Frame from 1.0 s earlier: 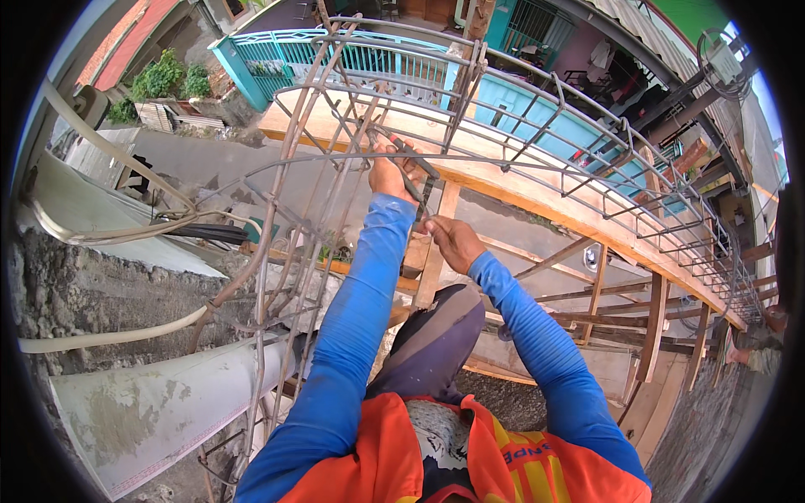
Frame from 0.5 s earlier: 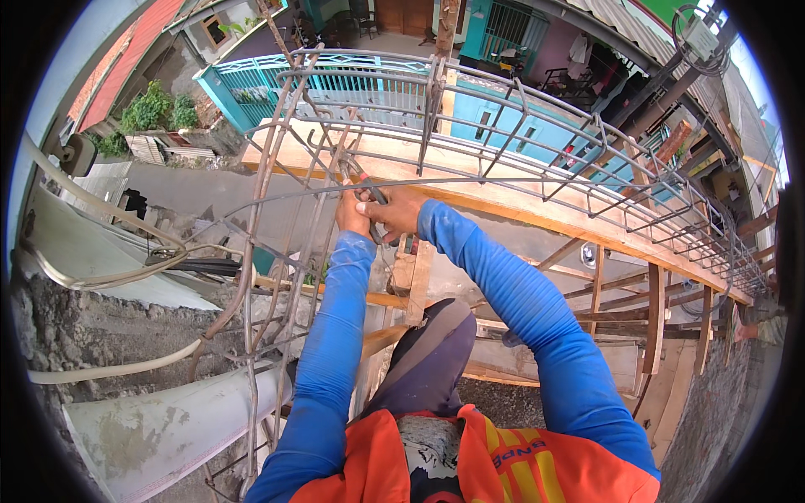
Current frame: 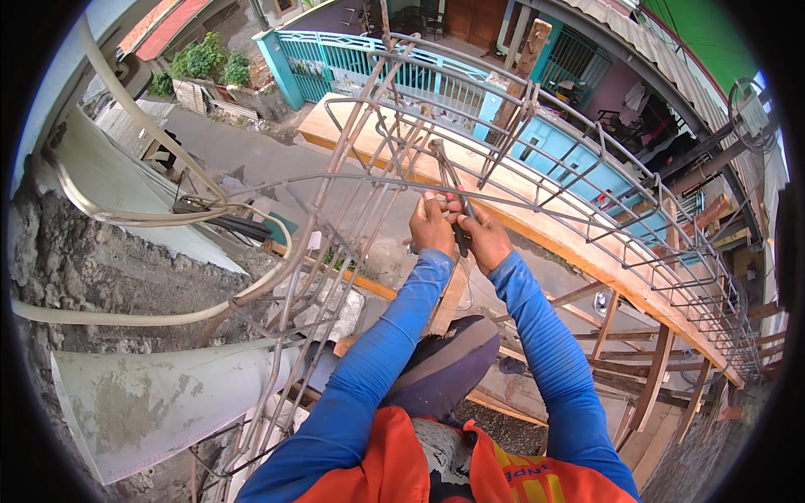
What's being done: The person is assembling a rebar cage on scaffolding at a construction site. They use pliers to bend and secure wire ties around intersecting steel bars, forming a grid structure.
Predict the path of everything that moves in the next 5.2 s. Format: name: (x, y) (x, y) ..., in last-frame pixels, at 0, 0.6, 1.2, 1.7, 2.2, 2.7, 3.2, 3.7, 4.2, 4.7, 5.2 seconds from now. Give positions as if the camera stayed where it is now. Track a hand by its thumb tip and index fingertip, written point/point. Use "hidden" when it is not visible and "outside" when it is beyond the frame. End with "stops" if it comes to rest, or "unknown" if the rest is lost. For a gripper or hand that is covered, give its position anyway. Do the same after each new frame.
metal pliers: (449, 179) (458, 144) hidden hidden (456, 159) stops
thin tie wire: (443, 211) (439, 210) (441, 201) (425, 192) (430, 189) (442, 166) (434, 180) (426, 194) (417, 209) (473, 265) (518, 297)
left hand: (430, 195)/(442, 195) (438, 199)/(427, 185) (441, 199)/(442, 189) (425, 199)/(433, 195) (425, 200)/(422, 188) (450, 171)/(405, 150) (439, 172)/(430, 166) (444, 196)/(429, 182) (409, 213)/(414, 207) (396, 72)/(371, 48) outside
right hand: (462, 216)/(451, 209) (446, 189)/(462, 160) (436, 143)/(431, 147) (428, 144)/(421, 147) (431, 150)/(419, 156) (438, 153)/(430, 160) (426, 147)/(413, 150) (440, 155)/(426, 153) (441, 173)/(428, 170) (486, 222)/(469, 220) (519, 252)/(502, 250)

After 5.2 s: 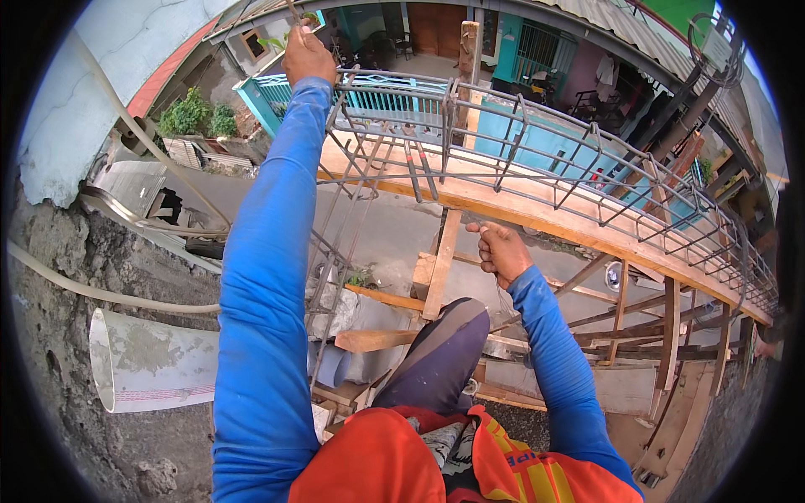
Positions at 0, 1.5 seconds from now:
thin tie wire: (493, 270) (468, 250)
left hand: (306, 30)/(309, 33) (324, 23)/(314, 21)
right hand: (484, 229)/(469, 231) (457, 216)/(444, 217)

